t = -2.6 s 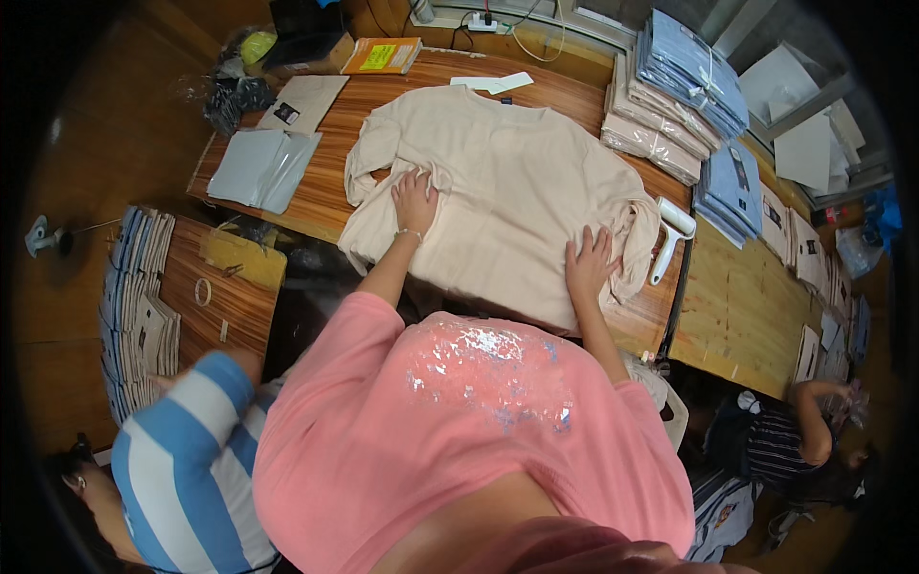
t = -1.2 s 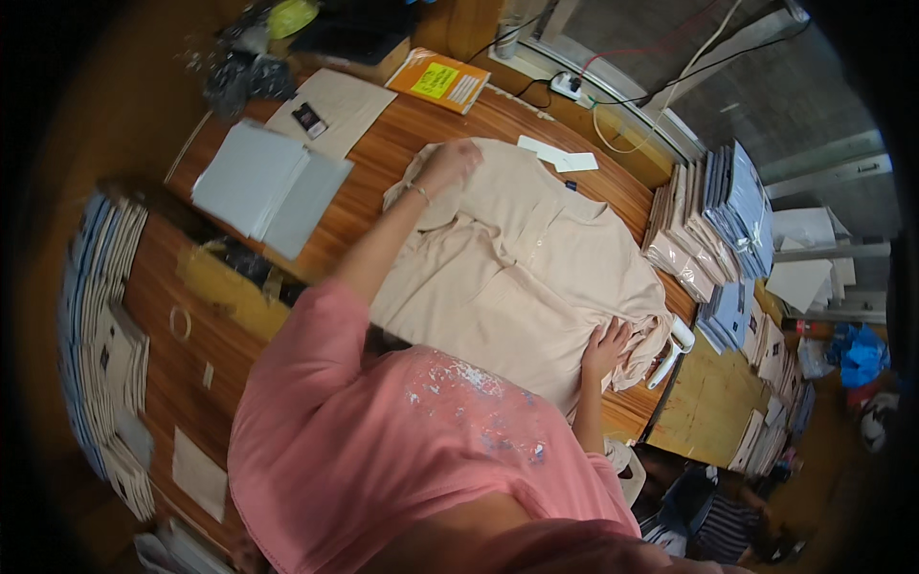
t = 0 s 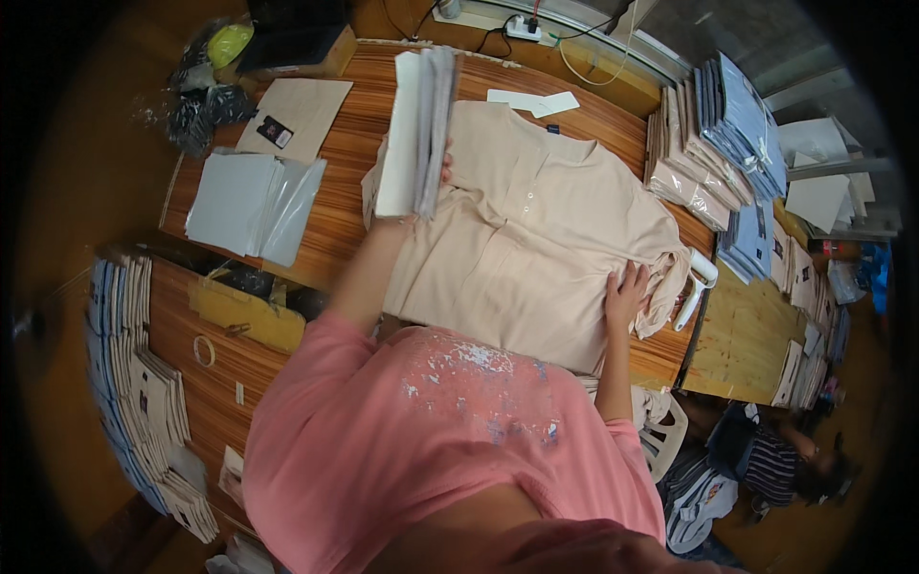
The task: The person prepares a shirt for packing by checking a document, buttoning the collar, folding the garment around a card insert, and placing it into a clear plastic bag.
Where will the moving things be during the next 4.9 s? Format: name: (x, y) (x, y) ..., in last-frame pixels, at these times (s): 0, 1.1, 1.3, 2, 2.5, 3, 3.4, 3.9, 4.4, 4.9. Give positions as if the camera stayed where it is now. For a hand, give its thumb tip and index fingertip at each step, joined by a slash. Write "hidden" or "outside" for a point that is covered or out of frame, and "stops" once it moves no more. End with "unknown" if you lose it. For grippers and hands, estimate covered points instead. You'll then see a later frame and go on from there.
orange-covered notebook: (419, 132) (486, 209) stops
right hand: (614, 275)/(633, 264) (546, 219)/(574, 183) (523, 240)/(533, 200) (521, 214)/(522, 195) (523, 225)/(527, 192) (519, 248)/(528, 213) (489, 270)/(486, 247) (490, 250)/(508, 207) (521, 233)/(532, 213) (506, 255)/(526, 219)

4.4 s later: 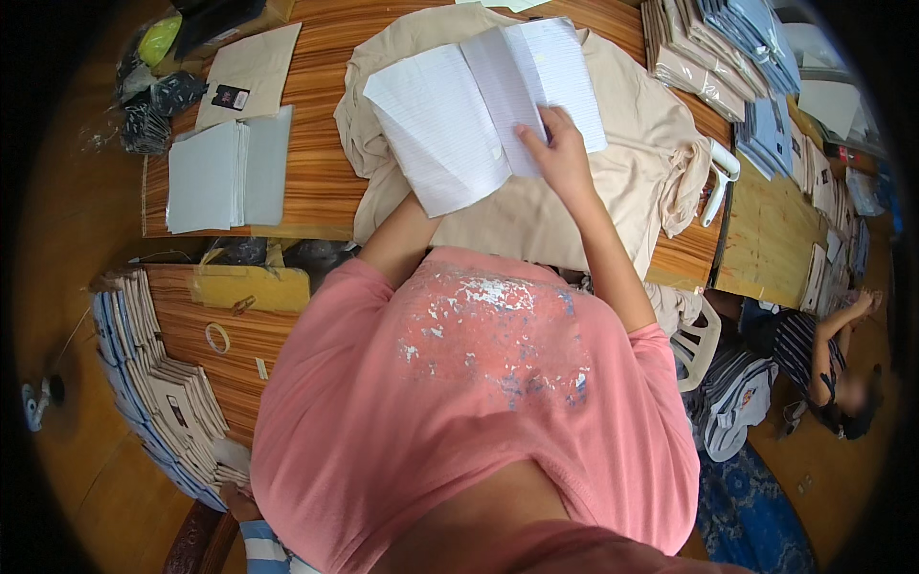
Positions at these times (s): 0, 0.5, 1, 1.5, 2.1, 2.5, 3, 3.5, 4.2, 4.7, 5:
black-capped pen: hidden hidden hidden hidden hidden hidden (474, 48) (525, 52) (563, 126) (598, 89) (588, 78)
right hand: (522, 130)/(530, 107) (510, 155)/(525, 112) (514, 111)/(513, 86) (533, 106)/(541, 70) (519, 133)/(503, 101) (503, 126)/(494, 99) (496, 88)/(502, 70) (530, 58)/(525, 45) (545, 128)/(558, 110) (589, 95)/(593, 75) (552, 91)/(568, 63)

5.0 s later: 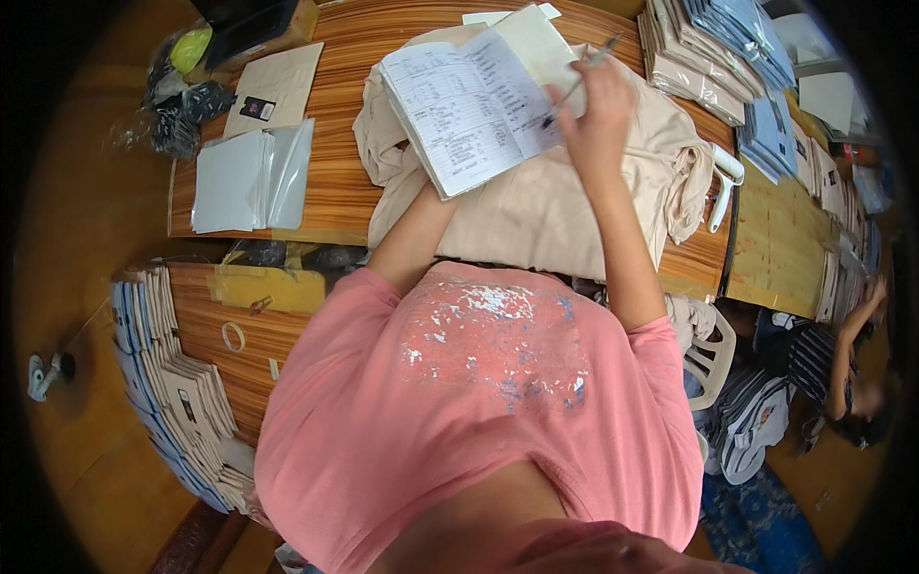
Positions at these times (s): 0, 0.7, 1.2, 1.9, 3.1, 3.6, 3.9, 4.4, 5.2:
cream button-up shirt: (534, 179) (534, 179) (534, 179) (534, 179) (534, 179) (529, 156) (507, 158) (433, 185) (452, 63)
orange-covered notebook: (481, 105) (485, 101) (456, 106) outside (363, 11) stops
black-capped pen: (580, 83) (639, 132) hidden hidden hidden hidden hidden hidden hidden
left hand: (457, 92)/(492, 79) (456, 98)/(489, 85) (452, 113)/(482, 107) (377, 13)/outside (452, 226)/(443, 184) (398, 145)/(389, 146) (394, 150)/(409, 145) (281, 124)/(292, 113) (273, 108)/(282, 110)
right hand: (549, 98)/(561, 70) (597, 85)/(604, 82) (550, 88)/(558, 79) (381, 97)/(378, 60) (603, 208)/(616, 188) (665, 192)/(670, 196) (677, 197)/(676, 193) (761, 195)/(756, 192) (743, 169)/(747, 159)

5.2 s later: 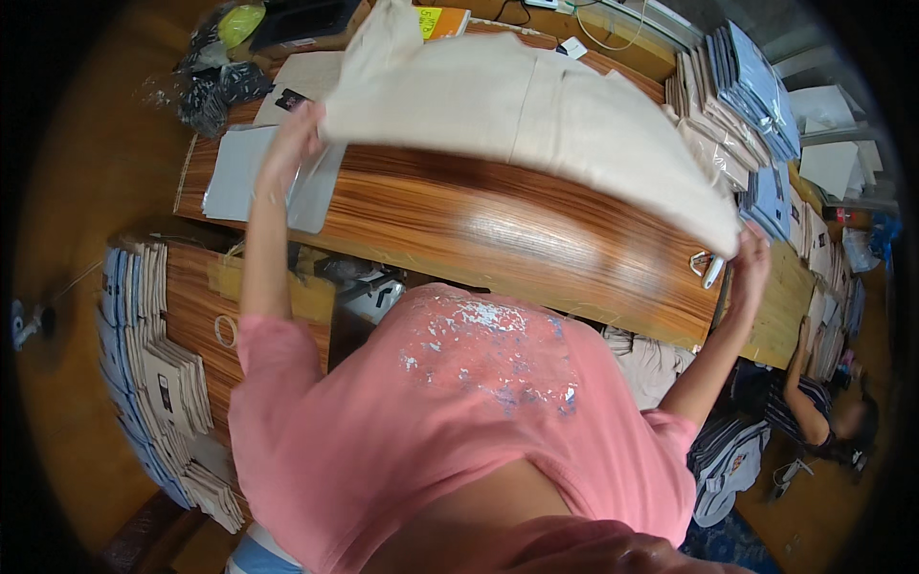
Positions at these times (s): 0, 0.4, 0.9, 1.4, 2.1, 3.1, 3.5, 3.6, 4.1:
cream button-up shirt: (528, 108) (511, 194) (515, 206) stops
left hand: (323, 105)/(330, 109) (358, 249)/(356, 244) (515, 166)/(511, 161) (522, 166)/(517, 162) (523, 164)/(518, 162) (526, 168)/(518, 158) (510, 168)/(507, 153) (472, 165)/(470, 150) (466, 135)/(466, 120)
right hand: (745, 235)/(749, 225) (656, 311)/(659, 306) (553, 178)/(554, 174) (547, 175)/(549, 172) (540, 168)/(543, 169) (537, 169)/(543, 166) (577, 168)/(582, 167) (619, 191)/(621, 189) (689, 238)/(700, 233)

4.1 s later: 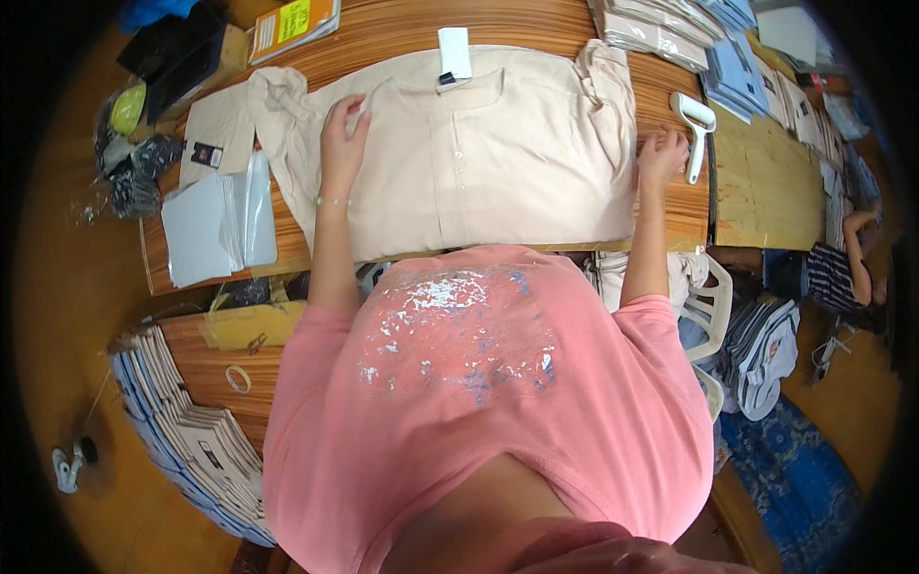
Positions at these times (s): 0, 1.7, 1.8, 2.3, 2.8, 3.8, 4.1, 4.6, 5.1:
cream button-up shirt: (471, 155) (498, 97) (584, 50) (566, 75) (454, 101) (450, 3) outside (444, 143) (458, 150)
left hand: (368, 114)/(363, 100) outside outside outside (351, 169)/(327, 155) (191, 36)/(198, 19) (146, 106)/(142, 72) (303, 287)/(285, 250) (326, 163)/(308, 145)
right hand: (654, 133)/(663, 125) (791, 138)/(770, 108) (852, 185)/(842, 149) (603, 196)/(599, 170) (591, 128)/(603, 107) outside (767, 36)/(754, 21) (658, 216)/(653, 222) (589, 133)/(603, 109)

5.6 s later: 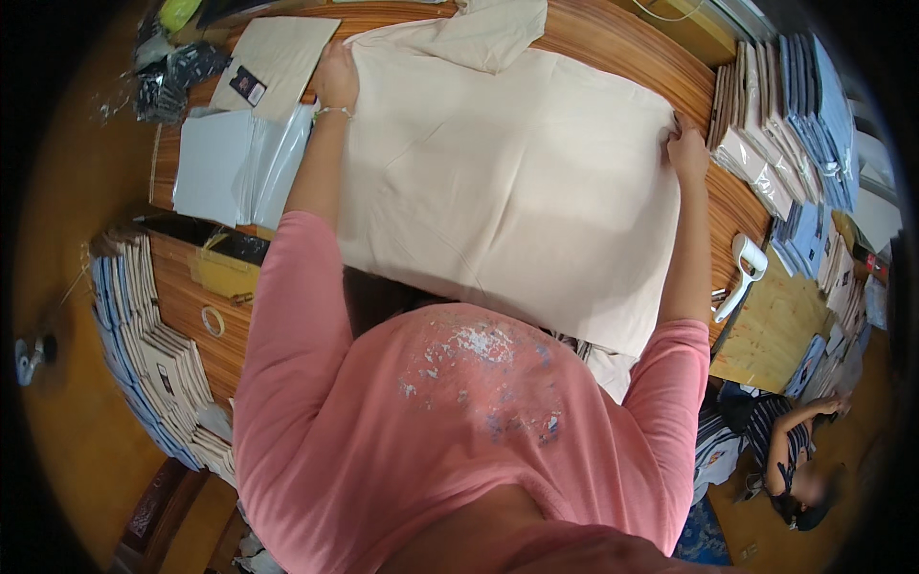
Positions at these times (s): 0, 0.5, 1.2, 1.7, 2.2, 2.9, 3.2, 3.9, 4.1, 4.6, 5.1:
cream button-up shirt: (510, 179) (511, 148) (485, 230) stops
cardboard insert sheet: (213, 165) (213, 165) (213, 165) (212, 170) (235, 184) (455, 168) (407, 137) (389, 148) (391, 150) stops
left hand: (355, 42)/(347, 47) (380, 38)/(371, 18) (375, 185)/(358, 152) (259, 189)/(241, 177) (200, 189)/(200, 166) (320, 97)/(303, 79) (355, 193)/(350, 159) (375, 192)/(372, 167) (376, 191)/(373, 168) (381, 190)/(373, 168) (380, 207)/(375, 195)
right hand: (679, 132)/(680, 116) (671, 152)/(695, 134) (628, 274)/(655, 253) (636, 270)/(661, 252) (476, 149)/(543, 75) (543, 188)/(547, 169) (479, 145)/(483, 132) (463, 153)/(490, 116) (466, 152)/(485, 120) (467, 152)/(483, 119) (482, 168)/(500, 129)

